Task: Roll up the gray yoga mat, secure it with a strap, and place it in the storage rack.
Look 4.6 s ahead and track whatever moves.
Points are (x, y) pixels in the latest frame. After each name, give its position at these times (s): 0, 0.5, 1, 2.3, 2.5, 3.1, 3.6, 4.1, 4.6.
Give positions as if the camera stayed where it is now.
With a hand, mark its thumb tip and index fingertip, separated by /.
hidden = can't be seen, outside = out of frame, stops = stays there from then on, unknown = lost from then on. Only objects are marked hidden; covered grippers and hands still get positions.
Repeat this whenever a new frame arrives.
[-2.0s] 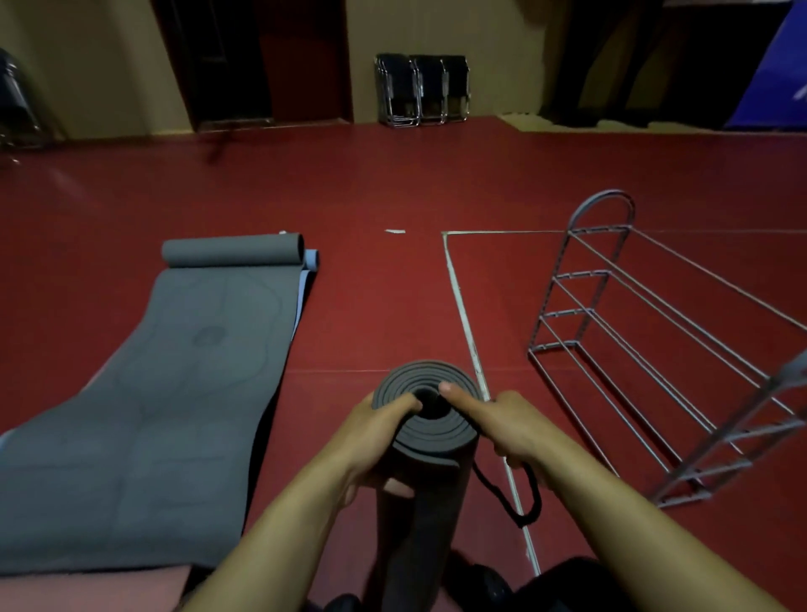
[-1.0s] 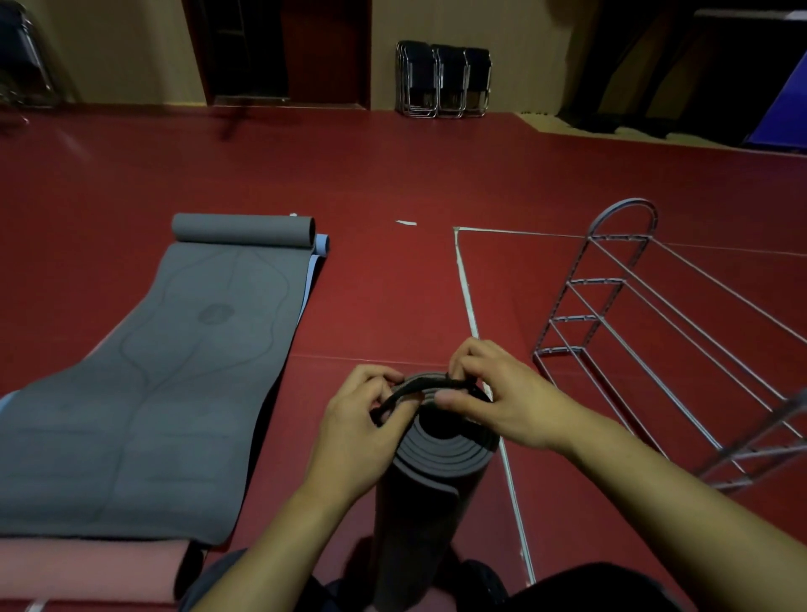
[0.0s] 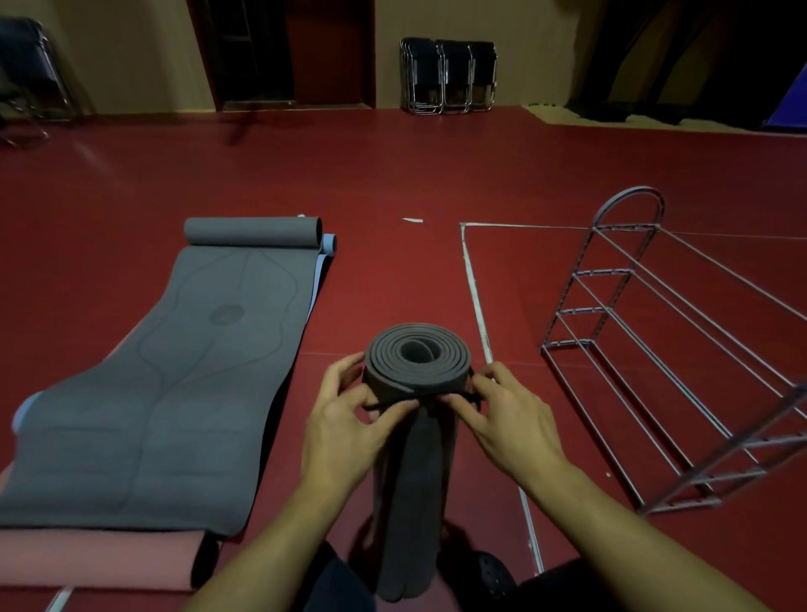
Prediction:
gray yoga mat: (414, 448) (421, 449) (426, 445) (429, 416) (425, 417) (408, 412) (404, 419) (403, 425) (397, 423)
black elastic strap: (422, 397) (428, 408) (434, 409) (427, 444) (427, 447) (407, 461) (403, 474) (401, 488) (397, 473)
left hand: (413, 404)/(391, 414) (367, 377)/(374, 378) (369, 379)/(379, 386) (385, 431)/(388, 406) (382, 417)/(380, 384) (358, 383)/(374, 374) (359, 412)/(371, 423) (355, 440)/(360, 454) (337, 332)/(349, 332)
right hand: (444, 397)/(467, 403) (491, 374)/(477, 379) (488, 384)/(479, 389) (459, 434)/(466, 403) (459, 419)/(451, 392) (443, 401)/(447, 388) (445, 424)/(435, 430) (441, 438)/(439, 451) (458, 332)/(443, 334)

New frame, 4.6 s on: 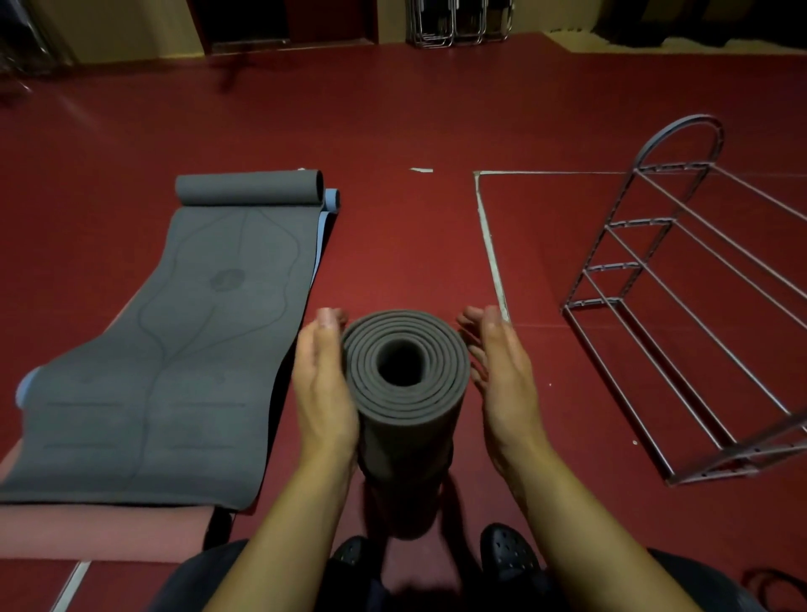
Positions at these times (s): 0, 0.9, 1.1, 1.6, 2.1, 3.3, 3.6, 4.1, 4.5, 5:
gray yoga mat: (405, 423) (481, 308) (553, 243) hidden hidden outside outside outside outside outside
black elastic strap: (406, 485) (464, 374) (525, 321) outside hidden hidden hidden hidden hidden hidden
left hand: (324, 315)/(344, 310) (467, 245)/(462, 248) (529, 201)/(519, 204) outside unknown
right hand: (481, 311)/(460, 310) (494, 245)/(493, 265) (563, 207)/(560, 219) outside unknown

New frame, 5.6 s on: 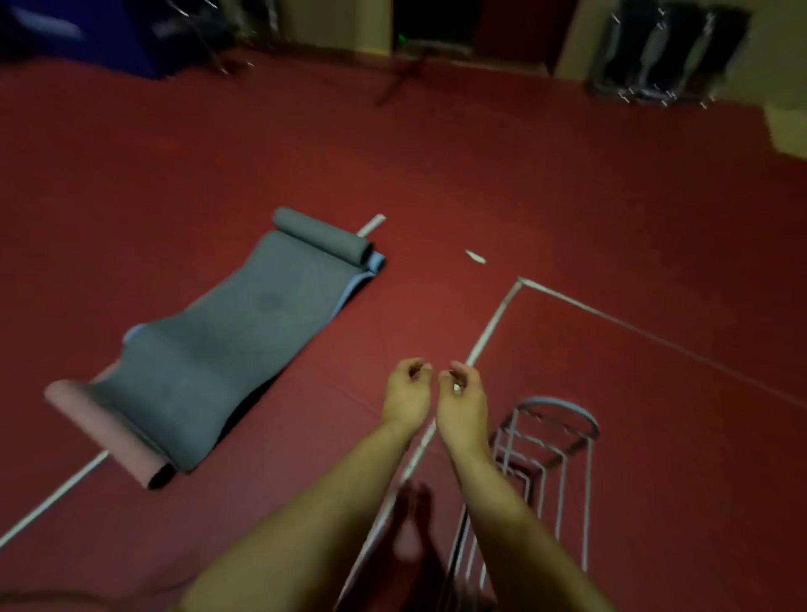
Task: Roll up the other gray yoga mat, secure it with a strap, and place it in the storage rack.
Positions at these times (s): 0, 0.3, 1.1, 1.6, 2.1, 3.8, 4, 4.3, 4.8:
gray yoga mat: (240, 334) (240, 334) (240, 334) (240, 334) (240, 334) (221, 317) (241, 295) (271, 334) (330, 410)
left hand: (426, 370)/(425, 365) (218, 293)/(227, 293) outside outside (23, 344)/(30, 356) (89, 378)/(98, 368) (147, 332)/(161, 322) unknown
right hand: (446, 377)/(449, 367) (240, 310)/(247, 299) outside outside (71, 364)/(83, 365) (156, 362)/(164, 358) (187, 288)/(195, 289) unknown

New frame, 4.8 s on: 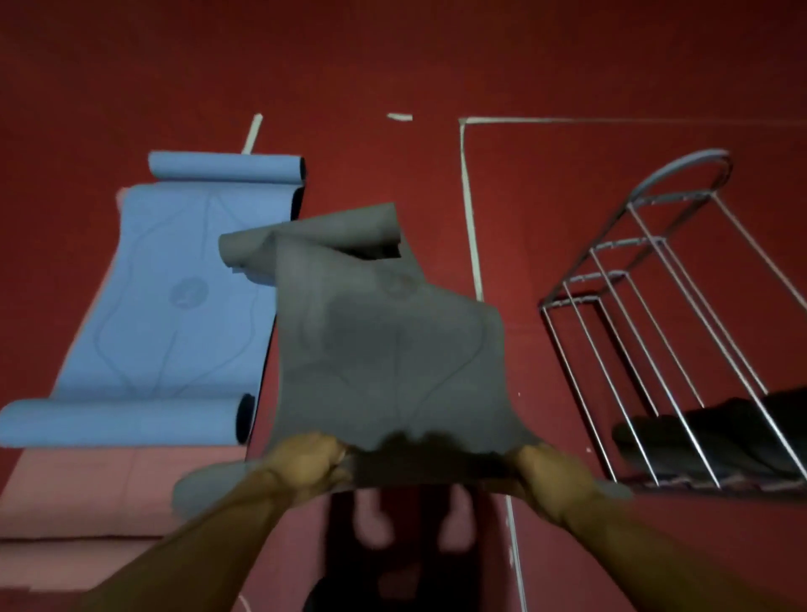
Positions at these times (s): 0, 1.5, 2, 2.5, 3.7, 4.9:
gray yoga mat: (391, 347) outside outside outside outside outside
left hand: (347, 463)/(336, 457) outside outside outside outside outside
right hand: (483, 478)/(505, 468) outside outside outside outside outside

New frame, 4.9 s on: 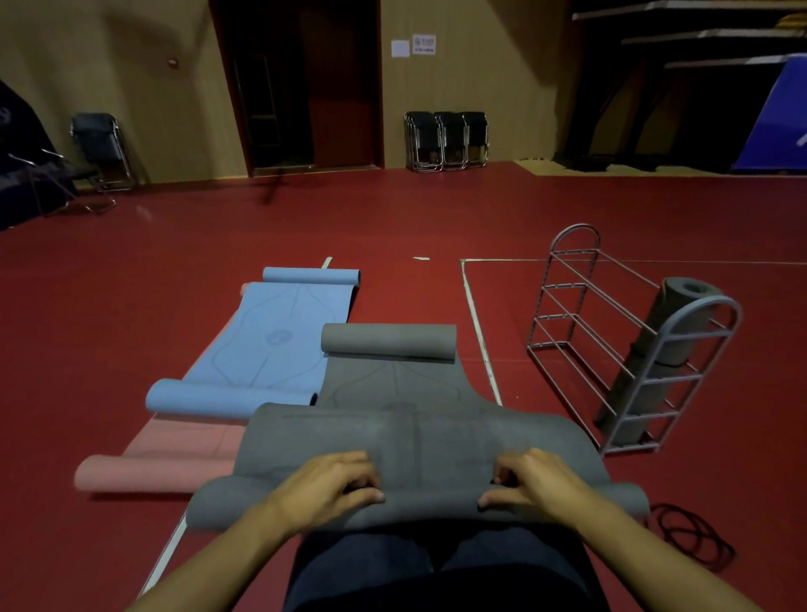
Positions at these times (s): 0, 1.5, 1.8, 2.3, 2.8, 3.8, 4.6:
gray yoga mat: (406, 429) (404, 419) (403, 416) (404, 412) (403, 411) (411, 395) (410, 384)
left hand: (385, 495)/(374, 491) (377, 461)/(369, 455) (386, 477)/(375, 452) (382, 459)/(383, 443) (392, 463)/(387, 430) (389, 406)/(390, 411) (388, 396)/(378, 414)
right hand: (476, 499)/(504, 481) (479, 459)/(508, 464) (473, 449)/(498, 452) (468, 460)/(498, 458) (470, 441)/(485, 451) (457, 408)/(477, 425) (458, 385)/(481, 406)

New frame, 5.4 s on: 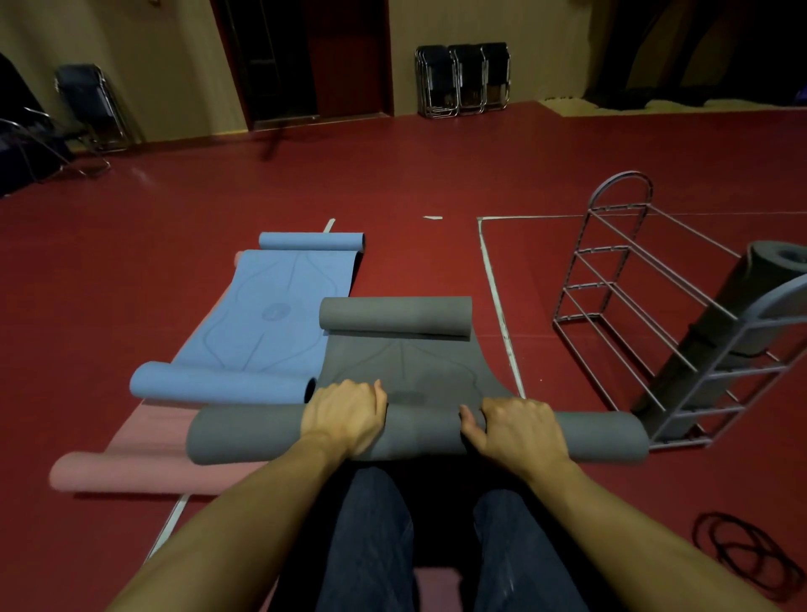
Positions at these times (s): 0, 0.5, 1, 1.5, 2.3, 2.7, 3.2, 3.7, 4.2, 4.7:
gray yoga mat: (410, 397) (446, 391) (437, 520) (435, 521) (435, 508) (430, 497) (436, 477) (430, 458) (433, 441) (430, 433)
left hand: (380, 381)/(364, 402) (401, 319)/(364, 366) (397, 509)/(365, 525) (415, 548)/(383, 544) (409, 500)/(395, 508) (406, 503)/(386, 524) (408, 463)/(397, 483) (411, 452)/(398, 472) (420, 426)/(405, 445) (416, 427)/(392, 448)
right hand: (468, 411)/(502, 434) (502, 349)/(548, 362) (510, 545)/(572, 570) (502, 539)/(559, 585) (458, 536)/(505, 540) (450, 501)/(498, 516) (447, 502)/(492, 501) (444, 459)/(474, 462) (444, 455)/(487, 463) (437, 418)/(473, 441)

